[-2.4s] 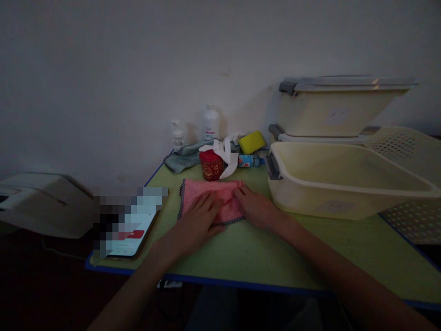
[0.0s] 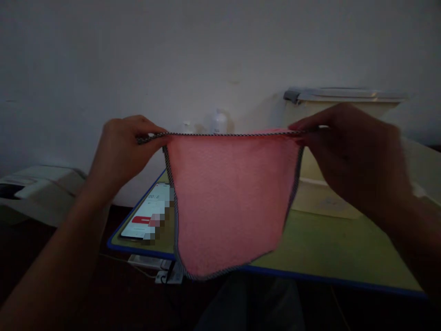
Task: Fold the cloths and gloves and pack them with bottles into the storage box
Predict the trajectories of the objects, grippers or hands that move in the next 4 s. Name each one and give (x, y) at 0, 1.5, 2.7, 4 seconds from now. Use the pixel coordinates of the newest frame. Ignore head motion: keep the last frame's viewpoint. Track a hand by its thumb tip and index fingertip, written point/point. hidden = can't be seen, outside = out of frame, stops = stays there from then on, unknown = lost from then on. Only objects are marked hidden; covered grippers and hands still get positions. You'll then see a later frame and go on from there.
pink cloth with checkered trim: (231, 198) (243, 238) (238, 244) (238, 245)
left hand: (172, 132)/(170, 136) (180, 236)/(189, 231) (195, 211)/(193, 216) (192, 214)/(192, 214)

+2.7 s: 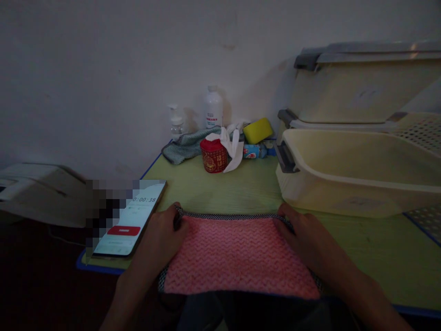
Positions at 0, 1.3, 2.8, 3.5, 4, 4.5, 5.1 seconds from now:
pink cloth with checkered trim: (238, 256) (237, 257) (241, 271) (244, 243) (238, 243) stops
left hand: (184, 217)/(182, 223) (181, 221)/(181, 220) (186, 234)/(187, 231) (186, 208)/(185, 213) (181, 209)/(177, 213) (181, 206)/(174, 208) (184, 208)/(174, 201)
right hand: (278, 218)/(277, 223) (283, 225)/(281, 227) (287, 234)/(287, 237) (296, 213)/(307, 219) unknown

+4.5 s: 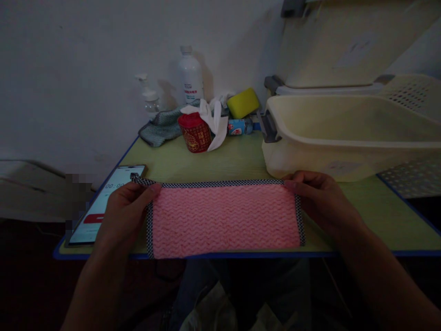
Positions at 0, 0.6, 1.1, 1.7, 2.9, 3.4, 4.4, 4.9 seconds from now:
pink cloth with checkered trim: (225, 218) (223, 219) (217, 217) (215, 218) (221, 217) (213, 214) stops
left hand: (160, 186)/(154, 189) (163, 188)/(152, 181) (163, 184)/(156, 175) (161, 184)/(154, 174) (201, 191)/(200, 170) (268, 218)/(263, 192) (219, 217)/(217, 191) (201, 223)/(199, 192)

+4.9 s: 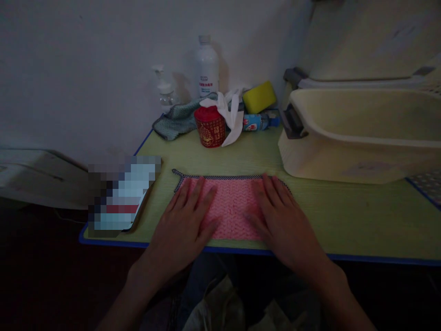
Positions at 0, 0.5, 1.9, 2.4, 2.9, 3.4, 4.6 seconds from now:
pink cloth with checkered trim: (231, 207) (231, 207) (231, 207) (231, 207) (231, 207) (231, 207) (225, 192)
left hand: (218, 218)/(215, 188) (218, 218)/(203, 182) (206, 210)/(199, 184) (200, 213)/(195, 184) (201, 212)/(194, 185) (201, 213)/(194, 185) (188, 222)/(199, 192)
right hand: (244, 209)/(254, 183) (251, 209)/(259, 183) (248, 212)/(256, 183) (274, 213)/(288, 187) (283, 223)/(292, 182) (304, 226)/(307, 199) (200, 217)/(192, 221)

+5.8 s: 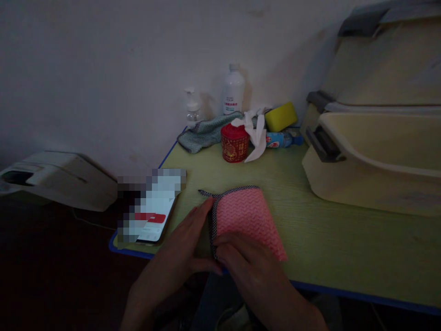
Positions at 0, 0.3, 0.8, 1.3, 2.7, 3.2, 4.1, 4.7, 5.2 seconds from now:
pink cloth with checkered trim: (245, 219) (244, 220) (241, 228) (241, 228) (262, 229) (265, 234) (292, 207) (277, 210) (265, 208)
left hand: (210, 252)/(211, 201) (214, 255)/(213, 201) (221, 278)/(218, 207) (215, 243)/(218, 205) (250, 236)/(250, 201) (249, 239)/(253, 204) (252, 213)/(251, 204) (248, 208)/(252, 191) (255, 222)/(248, 191)
right hand: (223, 253)/(215, 260) (224, 257)/(214, 265) (254, 251)/(234, 242) (259, 233)/(249, 202) (275, 225)/(257, 217) (268, 220)/(251, 216) (299, 183)/(303, 196) (285, 192)/(270, 186) (268, 210)/(258, 186)

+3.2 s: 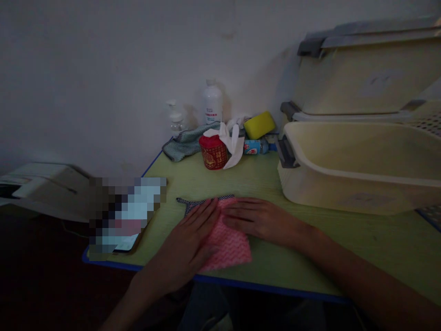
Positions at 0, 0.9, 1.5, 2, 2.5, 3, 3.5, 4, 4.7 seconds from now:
pink cloth with checkered trim: (225, 237) (239, 210) (236, 213) (232, 212) (234, 208) (234, 208) (235, 208) (234, 208) (232, 206)
left hand: (217, 243)/(223, 209) (216, 217)/(218, 209) (216, 213)/(221, 197) (227, 227)/(223, 196) (218, 228)/(225, 214) (232, 246)/(237, 246) (233, 238)/(235, 240) (231, 237)/(235, 239) (243, 234)/(249, 239)
right hand: (236, 223)/(223, 221) (258, 188)/(263, 200) (253, 196)/(241, 191) (239, 214)/(233, 191) (249, 210)/(245, 210) (247, 236)/(247, 233) (247, 225)/(241, 225) (249, 227)/(243, 233) (254, 219)/(245, 228)

